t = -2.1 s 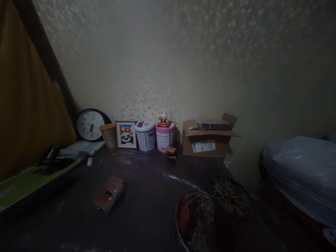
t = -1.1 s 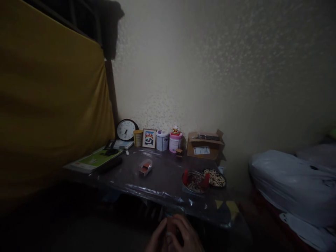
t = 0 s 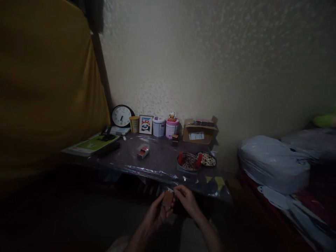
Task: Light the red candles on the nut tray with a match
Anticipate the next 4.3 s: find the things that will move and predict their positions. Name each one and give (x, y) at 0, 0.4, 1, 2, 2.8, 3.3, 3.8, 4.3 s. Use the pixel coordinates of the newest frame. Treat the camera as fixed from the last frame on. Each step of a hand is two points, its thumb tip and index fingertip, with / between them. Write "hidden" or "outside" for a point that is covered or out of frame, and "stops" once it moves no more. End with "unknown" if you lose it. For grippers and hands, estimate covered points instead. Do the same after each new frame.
right hand: (175, 189)/(173, 192) (175, 191)/(175, 195) (176, 196)/(173, 199) (177, 198)/(175, 201) (178, 191)/(179, 191) (177, 198)/(174, 201) (173, 197)/(172, 199) (177, 189)/(176, 189)

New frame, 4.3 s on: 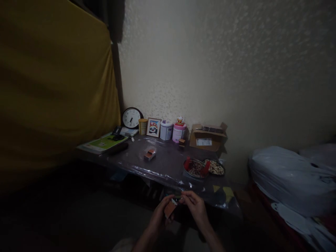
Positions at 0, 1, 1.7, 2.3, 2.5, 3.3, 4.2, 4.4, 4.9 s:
small brown matchbox: (170, 208) (169, 209) (170, 208) (174, 204) (175, 203) (176, 203) (178, 192) (173, 194) (175, 194)
wooden matchstick: (179, 197) (176, 201) hidden hidden hidden hidden hidden (194, 185) (185, 189)
left hand: (170, 199)/(173, 196) (170, 200)/(172, 203) (170, 199)/(173, 200) (171, 203)/(174, 198) (171, 202)/(174, 199) (173, 201)/(176, 199) (175, 191)/(178, 191) (171, 191)/(175, 192) (173, 193)/(177, 193)
right hand: (183, 195)/(182, 195) (181, 197)/(180, 197) (179, 200)/(176, 202) (182, 198)/(179, 200) (182, 198)/(179, 200) (183, 198)/(180, 199) (191, 192)/(185, 189) (199, 186)/(195, 185) (190, 191)/(186, 191)

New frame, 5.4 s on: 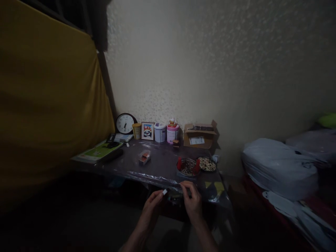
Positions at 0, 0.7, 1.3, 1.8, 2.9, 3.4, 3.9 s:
small brown matchbox: (164, 194) (163, 193) (150, 204) stops
wooden matchstick: (180, 184) (180, 184) (186, 182) (186, 179) (185, 164) (183, 159) (183, 157)
left hand: (162, 193)/(165, 193) (161, 192)/(165, 191) (147, 202)/(152, 199) (147, 205)/(152, 204) stops
right hand: (184, 186)/(181, 187) (182, 187)/(179, 187) (190, 183)/(188, 185) (190, 180)/(188, 182) (188, 167)/(188, 167) (187, 161)/(187, 161) (187, 158)/(186, 159)

